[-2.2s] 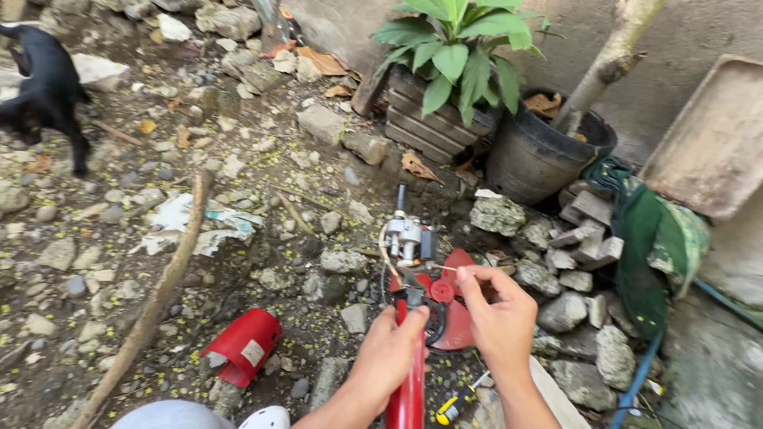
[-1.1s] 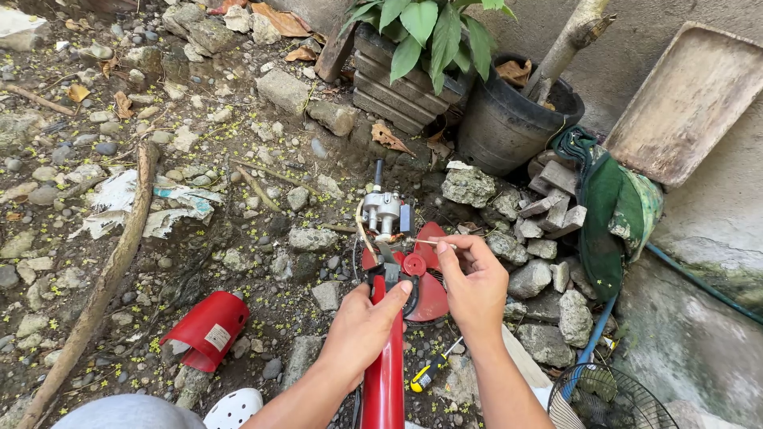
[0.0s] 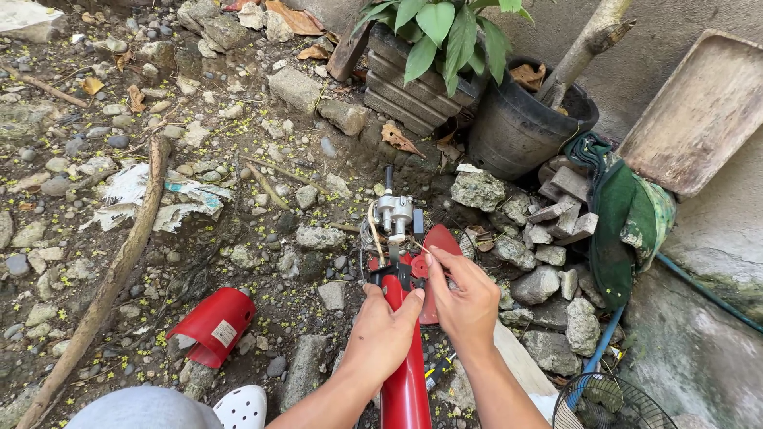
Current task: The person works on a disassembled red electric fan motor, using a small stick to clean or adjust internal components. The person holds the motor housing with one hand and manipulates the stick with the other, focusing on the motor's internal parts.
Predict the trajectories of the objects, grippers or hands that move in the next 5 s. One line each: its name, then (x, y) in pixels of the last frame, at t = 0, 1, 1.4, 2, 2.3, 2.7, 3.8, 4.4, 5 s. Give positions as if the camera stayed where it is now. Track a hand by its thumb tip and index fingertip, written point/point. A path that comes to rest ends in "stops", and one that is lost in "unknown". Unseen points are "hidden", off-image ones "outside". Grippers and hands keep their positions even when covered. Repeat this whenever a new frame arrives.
red fan stand with exposed motor: (396, 284) (395, 285) (391, 284) (390, 282) (390, 282) (391, 282) (392, 273) (391, 269) (382, 268)
small thin wooden stick: (421, 245) (414, 249) (409, 243) (409, 246) (409, 242) (409, 239) (411, 231) (424, 227) (399, 224)
left hand: (418, 290)/(363, 285) (420, 293)/(381, 292) (416, 289)/(386, 294) (414, 288)/(393, 294) (415, 289)/(395, 293) (416, 290)/(398, 294) (414, 274)/(395, 278) (418, 272)/(394, 275) (404, 272)/(393, 283)
right hand: (430, 259)/(434, 250) (424, 263)/(426, 253) (419, 259)/(420, 249) (422, 261)/(425, 252) (414, 256)/(417, 249) (415, 248)/(415, 240) (432, 242)/(426, 240) (439, 239)/(438, 232) (410, 238)/(412, 228)

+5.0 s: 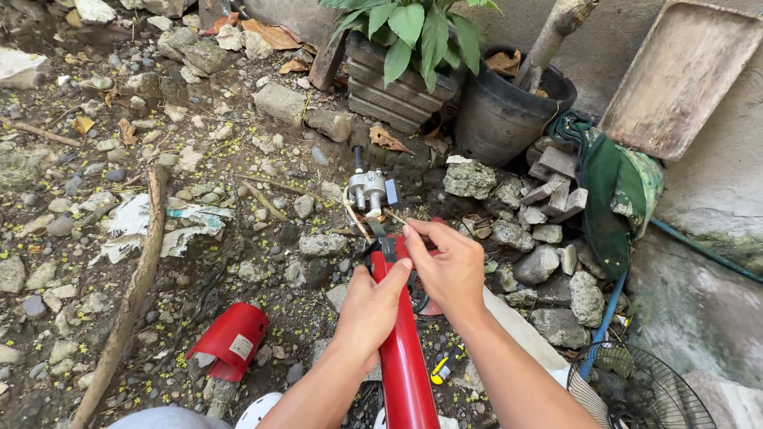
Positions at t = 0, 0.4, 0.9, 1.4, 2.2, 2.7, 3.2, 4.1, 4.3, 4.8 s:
left hand: (406, 263)/(396, 275) (405, 262)/(393, 277) (402, 261)/(393, 275) (402, 263)/(393, 274) (407, 261)/(384, 272) (409, 268)/(370, 267) (410, 270)/(375, 271) (412, 269)/(377, 272) (413, 270)/(371, 270) (410, 270)/(369, 268)
right hand: (408, 230)/(409, 221) (405, 231)/(406, 223) (393, 227)/(397, 221) (403, 221)/(400, 220) (422, 228)/(422, 226) (404, 232)/(407, 228) (405, 232)/(408, 229) (420, 225)/(418, 223) (412, 234)/(413, 229) (416, 236)/(416, 234)

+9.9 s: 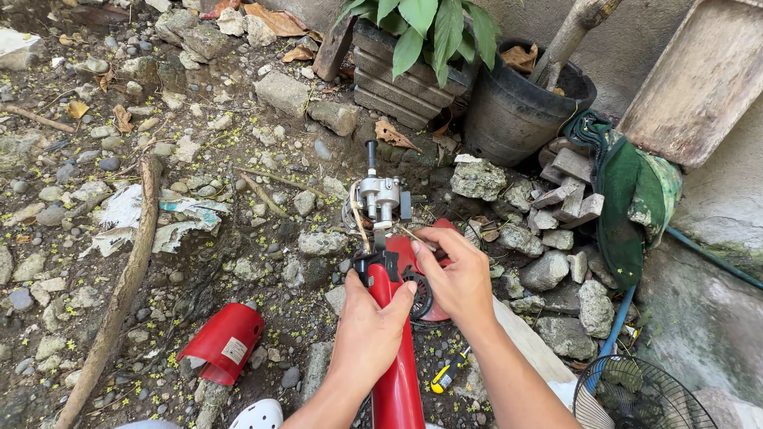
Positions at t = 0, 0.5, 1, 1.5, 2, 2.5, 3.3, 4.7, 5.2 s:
red fan stand with exposed motor: (381, 274) (383, 276) (382, 276) (380, 275) (381, 275) (388, 280) (383, 276) (350, 264) (352, 266)
small thin wooden stick: (410, 234) (407, 226) (400, 233) (412, 226) (400, 229) (407, 233) (417, 236) (389, 223) (382, 220)
left hand: (411, 282)/(368, 269) (414, 285)/(357, 269) (412, 284)/(356, 268) (412, 282)/(377, 279) (409, 282)/(378, 282) (417, 294)/(358, 269) (414, 286)/(376, 277) (374, 270)/(331, 261) (374, 268)/(337, 265)
right hand: (416, 245)/(418, 233) (414, 237)/(417, 230) (412, 237)/(414, 238) (424, 235)/(426, 232) (409, 238)/(411, 232) (409, 243)/(413, 239) (430, 245)/(431, 243) (401, 228)/(400, 225) (394, 225)/(391, 222)

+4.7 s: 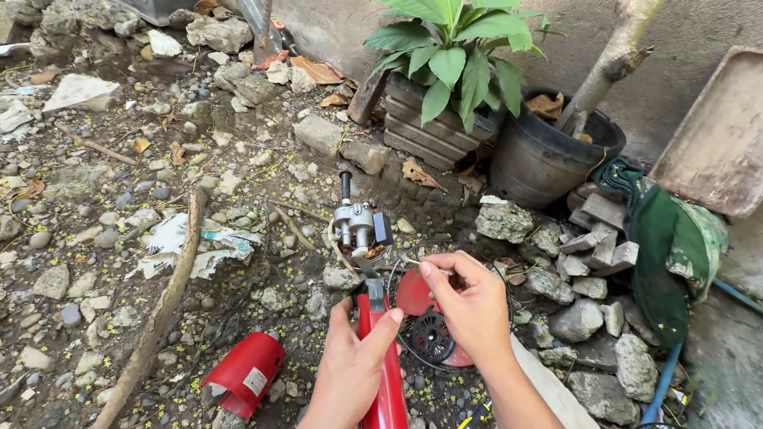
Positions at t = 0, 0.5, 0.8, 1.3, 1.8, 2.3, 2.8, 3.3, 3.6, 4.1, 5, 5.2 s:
red fan stand with exposed motor: (374, 300) (376, 302) (379, 304) (375, 290) (381, 300) (382, 306) (384, 309) (390, 310) (392, 311) (394, 313) stops
small thin wooden stick: (414, 262) (407, 258) (408, 255) (412, 251) (421, 249) (412, 256) (424, 255) (399, 270) (394, 271) (401, 272) (412, 268) (413, 268)
left hand: (397, 308)/(356, 296) (397, 306)/(361, 301) (401, 302)/(376, 307) (397, 298)/(364, 284) (392, 311)/(397, 291) (390, 314)/(397, 305) (382, 309)/(399, 305) (399, 321)/(384, 296) (402, 319)/(384, 297) (406, 325)/(385, 300) (417, 333)/(378, 295) (418, 333)/(379, 294)
right hand: (425, 267)/(424, 264) (418, 264)/(415, 261) (420, 262)/(416, 258) (428, 256)/(422, 257) (437, 253)/(432, 250) (424, 261)/(423, 254) (445, 262)/(439, 250) (418, 279)/(419, 268) (406, 282)/(407, 270) (416, 276)/(418, 269) (426, 273)/(426, 267) (425, 273)/(429, 264)

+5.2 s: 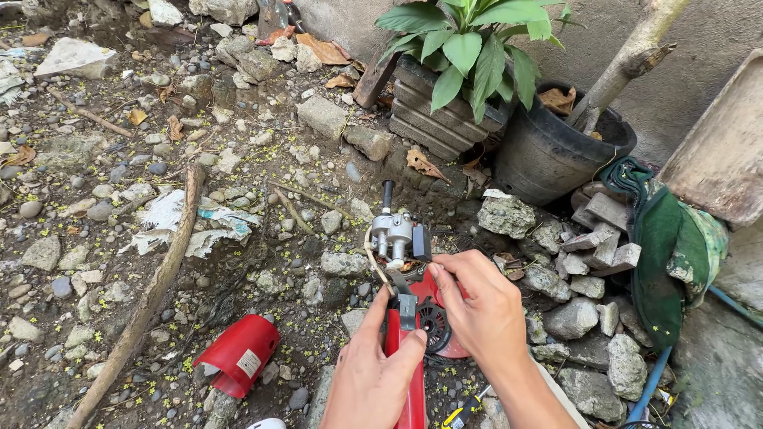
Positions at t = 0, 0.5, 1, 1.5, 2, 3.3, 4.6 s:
right hand: (433, 267)/(437, 258) (431, 268)/(435, 263) (435, 274)/(436, 270) (440, 274)/(442, 262) (430, 273)/(435, 270) (431, 277)/(439, 275) (438, 255)/(444, 247)

